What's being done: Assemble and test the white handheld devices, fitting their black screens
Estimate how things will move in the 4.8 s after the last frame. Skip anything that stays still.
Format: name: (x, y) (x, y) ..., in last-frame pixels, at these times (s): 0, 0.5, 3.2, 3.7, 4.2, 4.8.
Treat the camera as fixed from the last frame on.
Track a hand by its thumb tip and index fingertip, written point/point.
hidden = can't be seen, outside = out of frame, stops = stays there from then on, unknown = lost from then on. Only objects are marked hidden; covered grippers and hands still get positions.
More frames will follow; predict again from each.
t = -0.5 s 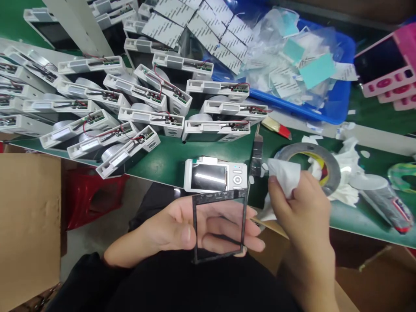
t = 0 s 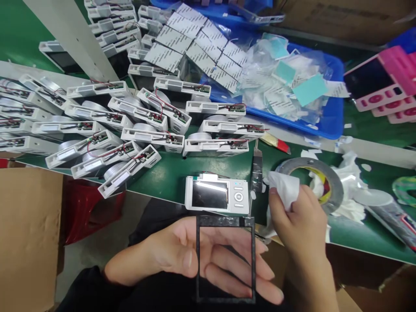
black-framed clear screen cover: (226, 259) (149, 224) (181, 202) (170, 199) (158, 196) (214, 195)
left hand: (191, 300)/(262, 261) (126, 233)/(169, 212) (183, 226)/(191, 188) unknown
right hand: (269, 191)/(273, 198) (269, 189)/(280, 181) (275, 209)/(270, 219) unknown

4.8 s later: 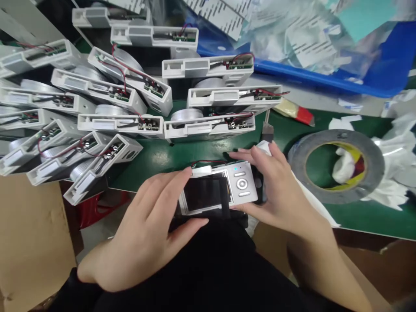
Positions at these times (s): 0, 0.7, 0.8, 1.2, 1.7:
black-framed clear screen cover: (200, 196) (210, 190) (212, 190) (213, 190) hidden
white wiping cloth: (296, 184) (296, 184) (296, 184) (296, 184) (274, 173)
left hand: (197, 210)/(194, 170) (209, 214)/(211, 166) (210, 213)/(215, 166) (209, 217)/(215, 168) unknown
right hand: (226, 202)/(248, 144) (226, 196)/(254, 142) (228, 198)/(255, 143) (230, 202)/(251, 144) (274, 176)/(280, 169)

